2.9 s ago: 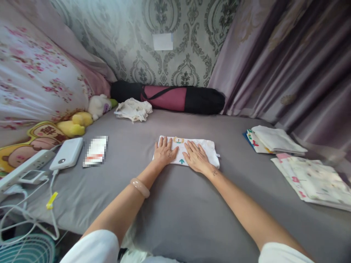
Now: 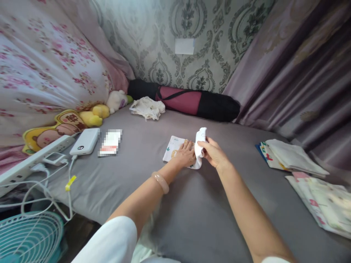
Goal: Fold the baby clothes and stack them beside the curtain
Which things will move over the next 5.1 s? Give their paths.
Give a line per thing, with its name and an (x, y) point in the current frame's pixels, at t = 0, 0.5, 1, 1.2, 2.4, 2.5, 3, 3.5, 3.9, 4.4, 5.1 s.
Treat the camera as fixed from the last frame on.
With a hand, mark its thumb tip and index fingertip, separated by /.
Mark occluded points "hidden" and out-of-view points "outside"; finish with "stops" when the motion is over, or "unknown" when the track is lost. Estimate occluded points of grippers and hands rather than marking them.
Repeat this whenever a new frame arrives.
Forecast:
white baby cloth with orange and teal cartoon print: (196, 155) (184, 151) (181, 151) stops
left hand: (195, 155)/(196, 146) (172, 151)/(176, 149) (173, 145)/(169, 149) (172, 150)/(169, 151) (184, 161)/(185, 150) (184, 161)/(182, 148) (180, 162)/(175, 144) (184, 160)/(175, 145) (173, 151)/(169, 144) (171, 150)/(164, 152) (172, 150)/(167, 147)
right hand: (198, 143)/(198, 138) (176, 145)/(180, 137) (190, 138)/(186, 136) (187, 146)/(183, 141) (177, 134)/(175, 135) (176, 135)/(175, 136) (174, 146)/(169, 142) (178, 145)/(176, 137) (178, 145)/(176, 137) (176, 153)/(176, 143) (179, 149)/(177, 145)

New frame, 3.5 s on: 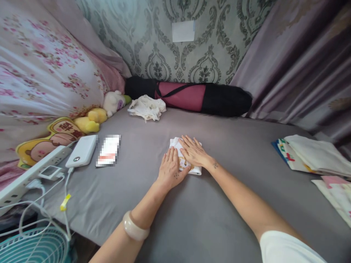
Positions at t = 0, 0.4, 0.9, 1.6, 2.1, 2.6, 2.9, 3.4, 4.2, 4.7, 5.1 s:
white baby cloth with orange and teal cartoon print: (185, 156) (184, 155) (184, 155) (184, 154) (181, 159) (189, 155) (194, 164) (194, 165) (195, 165) (195, 162) (192, 164)
left hand: (189, 167)/(178, 150) (176, 156)/(172, 149) (174, 156)/(167, 158) (175, 157)/(170, 153) (180, 158)/(179, 155) (195, 175)/(200, 173) (187, 171)/(191, 164) (187, 172)/(192, 164) (189, 176)/(193, 163) (188, 175)/(188, 156) (191, 178)/(185, 158)
right hand: (182, 150)/(179, 140) (182, 149)/(180, 139) (180, 159)/(180, 147) (183, 155)/(181, 149) (180, 153)/(178, 150) (194, 152)/(195, 152) (203, 163)/(202, 159) (203, 156)/(204, 159) (208, 159)/(208, 158) (182, 157)/(185, 147) (194, 159)/(198, 148)

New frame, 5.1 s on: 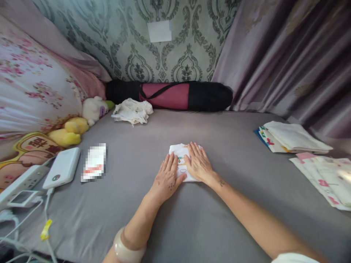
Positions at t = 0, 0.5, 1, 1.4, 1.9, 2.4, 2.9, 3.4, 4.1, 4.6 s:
white baby cloth with orange and teal cartoon print: (185, 162) (186, 164) (185, 165) (186, 164) (187, 165) (188, 168) (201, 173) (208, 181) (220, 188) (209, 174)
left hand: (185, 175)/(178, 157) (185, 177)/(178, 160) (196, 188)/(193, 166) (198, 194)/(196, 169) (187, 170)/(189, 167) (170, 163)/(172, 158) (176, 166)/(168, 161) (183, 174)/(180, 162) (172, 169)/(168, 150) (181, 168)/(179, 153)
right hand: (186, 156)/(189, 145) (192, 153)/(193, 145) (167, 146)/(170, 149) (167, 143)/(170, 145) (175, 135)/(172, 139) (175, 164)/(172, 153) (210, 160)/(209, 163) (197, 170)/(198, 160) (201, 161)/(185, 168) (200, 158)/(200, 156)

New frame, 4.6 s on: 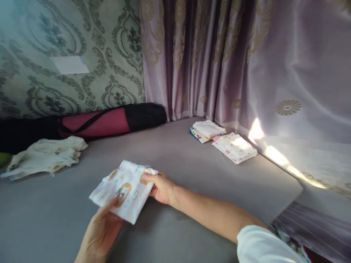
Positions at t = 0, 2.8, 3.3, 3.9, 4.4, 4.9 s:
white baby cloth with orange and teal cartoon print: (124, 190) hidden hidden (208, 128) stops
left hand: (122, 196)/(119, 180) (112, 196)/(114, 191) (113, 193)/(114, 192) (93, 196)/(93, 193) (87, 201)/(85, 198) (82, 202)/(81, 199)

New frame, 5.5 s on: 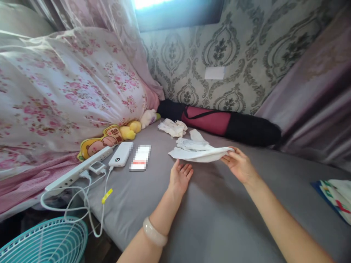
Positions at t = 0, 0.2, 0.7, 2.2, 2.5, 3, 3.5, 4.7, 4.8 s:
white long-sleeved baby shirt with bear print: (197, 150) (208, 162) (223, 179) (237, 222) (238, 212) (236, 204) (238, 205) (243, 210) (246, 206)
left hand: (179, 160)/(183, 162) (185, 161)/(186, 163) (207, 196)/(205, 195) (219, 175)/(230, 175) (206, 165)/(212, 164) (191, 204)/(198, 194) (220, 183)/(220, 182) (221, 196)/(217, 187) (220, 185)/(216, 178)
right hand: (227, 153)/(229, 150) (242, 168)/(241, 163) (270, 198)/(266, 188) outside (300, 240)/(292, 244) (287, 215)/(278, 209) (291, 219)/(281, 216) (304, 217)/(292, 208) (309, 211)/(297, 203)

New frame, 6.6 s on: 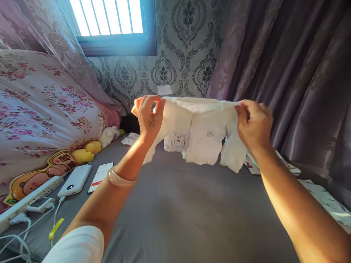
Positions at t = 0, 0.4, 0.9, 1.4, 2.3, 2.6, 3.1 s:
white long-sleeved baby shirt with bear print: (195, 130) (196, 137) (196, 140) (194, 141) (189, 193) (190, 193) (187, 184)
left hand: (164, 107)/(165, 108) (171, 113)/(171, 115) (170, 116)/(169, 117) (166, 116)/(169, 116) (166, 147)/(167, 147) (171, 156)/(171, 158) (171, 153)/(171, 154)
right hand: (232, 111)/(228, 109) (228, 118)/(223, 118) (228, 118)/(223, 116) (232, 117)/(225, 117) (221, 149)/(216, 149) (208, 159)/(207, 161) (207, 160)/(203, 159)

